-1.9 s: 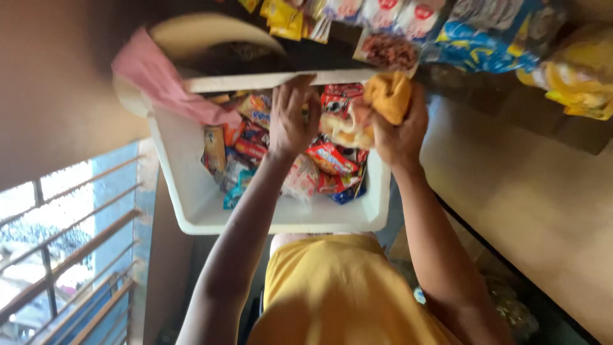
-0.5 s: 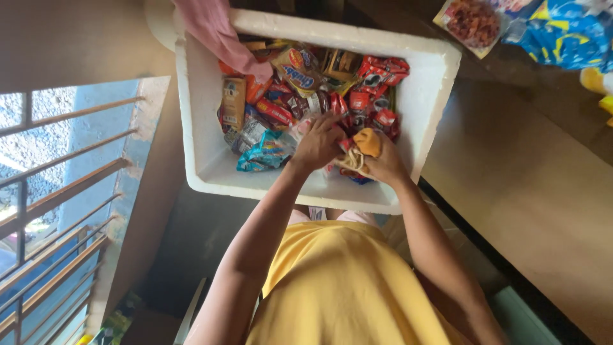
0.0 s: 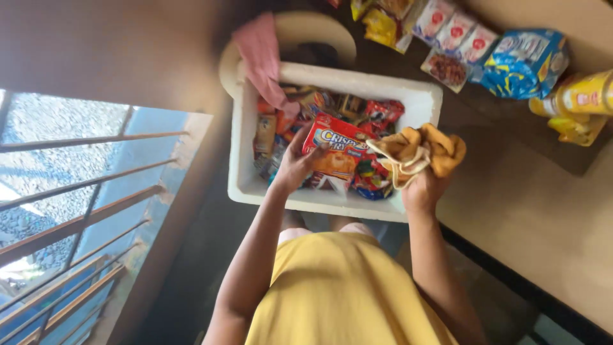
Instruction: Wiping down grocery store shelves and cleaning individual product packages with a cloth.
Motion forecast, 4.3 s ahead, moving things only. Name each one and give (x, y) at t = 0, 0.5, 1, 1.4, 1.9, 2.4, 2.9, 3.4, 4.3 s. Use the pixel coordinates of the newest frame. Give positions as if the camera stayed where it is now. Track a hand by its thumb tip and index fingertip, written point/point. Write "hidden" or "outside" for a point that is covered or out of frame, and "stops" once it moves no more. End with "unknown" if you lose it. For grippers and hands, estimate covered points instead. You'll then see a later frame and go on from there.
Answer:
orange cleaning cloth: (423, 151) (290, 189) hidden hidden hidden hidden hidden hidden hidden
red Crispy Fry packet: (335, 147) (281, 102) hidden hidden hidden hidden hidden hidden hidden
left hand: (324, 144)/(323, 129) (297, 90)/(324, 98) unknown
right hand: (408, 158)/(419, 138) (262, 224)/(317, 121) unknown

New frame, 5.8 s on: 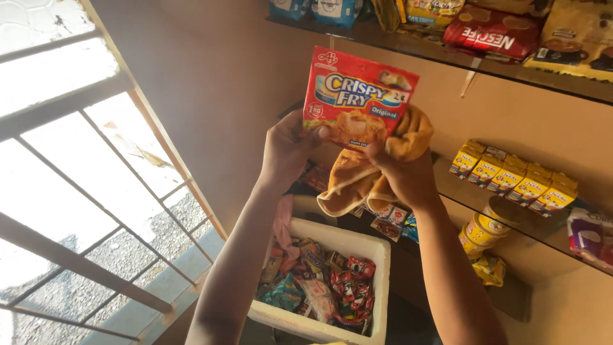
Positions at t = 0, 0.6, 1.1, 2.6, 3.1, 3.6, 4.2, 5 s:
orange cleaning cloth: (388, 153) (340, 242) (311, 254) (332, 242) (365, 300) (352, 326) (370, 310) (361, 232)
red Crispy Fry packet: (357, 101) (315, 195) (292, 214) (311, 180) stops
red Crispy Fry packet: hidden hidden hidden hidden (337, 324) (342, 344) (335, 294) (303, 215)
left hand: (329, 131)/(325, 112) (293, 204)/(296, 199) (281, 235)/(281, 227) (307, 224)/(306, 214) (320, 307)/(324, 301) outside (328, 293)/(329, 303) (299, 225)/(310, 216)
right hand: (371, 142)/(392, 105) (333, 220)/(340, 218) (308, 244)/(311, 244) (328, 238)/(336, 237) (360, 295)/(363, 297) (350, 330)/(352, 317) (365, 309)/(367, 301) (346, 233)/(364, 220)

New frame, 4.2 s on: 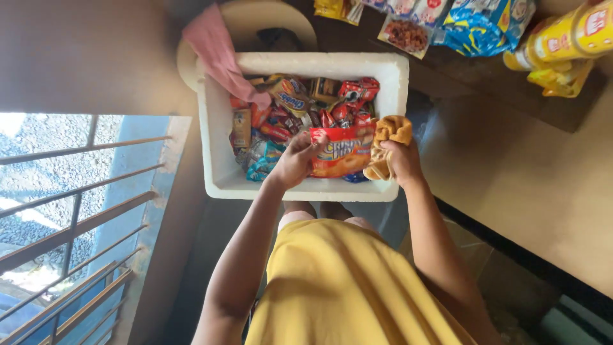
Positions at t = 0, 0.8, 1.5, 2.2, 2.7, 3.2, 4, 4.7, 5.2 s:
orange cleaning cloth: (390, 139) (447, 106) hidden hidden hidden hidden hidden hidden hidden
red Crispy Fry packet: (342, 150) (216, 113) hidden hidden hidden hidden hidden hidden hidden
left hand: (328, 144)/(332, 153) (228, 119)/(253, 63) unknown
right hand: (383, 141)/(384, 126) (395, 119)/(464, 47) unknown

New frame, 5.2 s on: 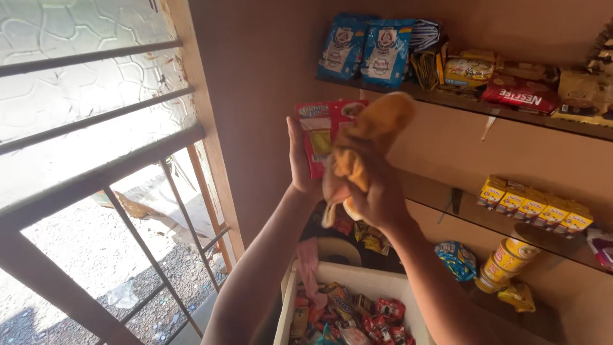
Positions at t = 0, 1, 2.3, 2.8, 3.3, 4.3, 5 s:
orange cleaning cloth: (369, 142) (395, 184) (380, 256) (344, 324) (347, 290) (352, 298) outside
red Crispy Fry packet: (328, 134) (372, 133) (352, 205) (327, 287) (332, 257) (328, 258) hidden
left hand: (285, 118)/(353, 117) (344, 126)/(326, 101) (336, 221)/(331, 208) (314, 302)/(311, 291) (319, 268)/(317, 257) (328, 280)/(331, 271) outside
right hand: (342, 177)/(341, 144) (388, 164)/(392, 148) (372, 223)/(374, 225) (339, 311)/(342, 310) (345, 276)/(350, 274) (349, 295)/(354, 292) outside

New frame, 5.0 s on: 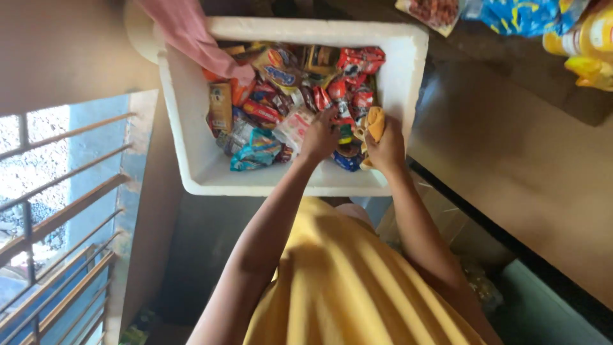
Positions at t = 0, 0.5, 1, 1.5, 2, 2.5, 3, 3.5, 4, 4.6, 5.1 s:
orange cleaning cloth: (374, 127) (374, 132) (371, 122) (368, 125) (359, 136) (364, 134) (366, 133) (362, 156) (386, 179) hidden hidden
small red Nescafe sachet: (362, 100) (362, 100) (362, 100) (362, 100) (362, 100) (362, 100) (362, 100) (363, 129) (352, 132) hidden hidden
left hand: (336, 128)/(335, 109) (347, 137)/(342, 127) (353, 128)/(347, 125) (348, 131)/(340, 124) (341, 149)/(341, 134) (348, 133)/(341, 121) (354, 120)/(350, 123) (348, 132)/(355, 136) (344, 150)/(348, 118) unknown
right hand: (367, 131)/(377, 114) (369, 139)/(378, 121) (367, 129)/(378, 109) (365, 131)/(374, 114) (360, 147)/(360, 131) (358, 145)/(361, 125) (357, 143)/(358, 129) (358, 163)/(359, 145) (377, 184)/(380, 159) unknown

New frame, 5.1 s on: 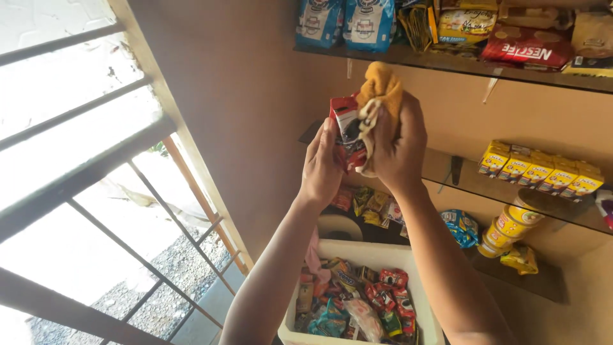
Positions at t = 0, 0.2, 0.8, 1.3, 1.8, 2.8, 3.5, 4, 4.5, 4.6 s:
orange cleaning cloth: (380, 99) (360, 116) (374, 88) (386, 123) (390, 112) (388, 125) (401, 144) (378, 231) (409, 297) (414, 302)
small red Nescafe sachet: (347, 129) (343, 101) (344, 103) (345, 105) (351, 89) (353, 96) (360, 131) (342, 224) (380, 280) (391, 283)
left hand: (328, 125)/(351, 125) (326, 103)/(349, 92) (341, 104)/(355, 91) (326, 109)/(341, 93) (347, 103)/(367, 88) (345, 103)/(363, 96) (342, 131)/(354, 121) (342, 226)/(337, 218) (366, 280)/(366, 280) (376, 284)/(375, 288)
right hand: (379, 112)/(385, 90) (368, 143)/(373, 114) (370, 111)/(373, 89) (376, 137)/(388, 114) (378, 137)/(390, 109) (373, 157)/(381, 127) (377, 159)/(393, 136) (372, 234)/(379, 224) (406, 288)/(408, 280) (415, 295)/(414, 290)

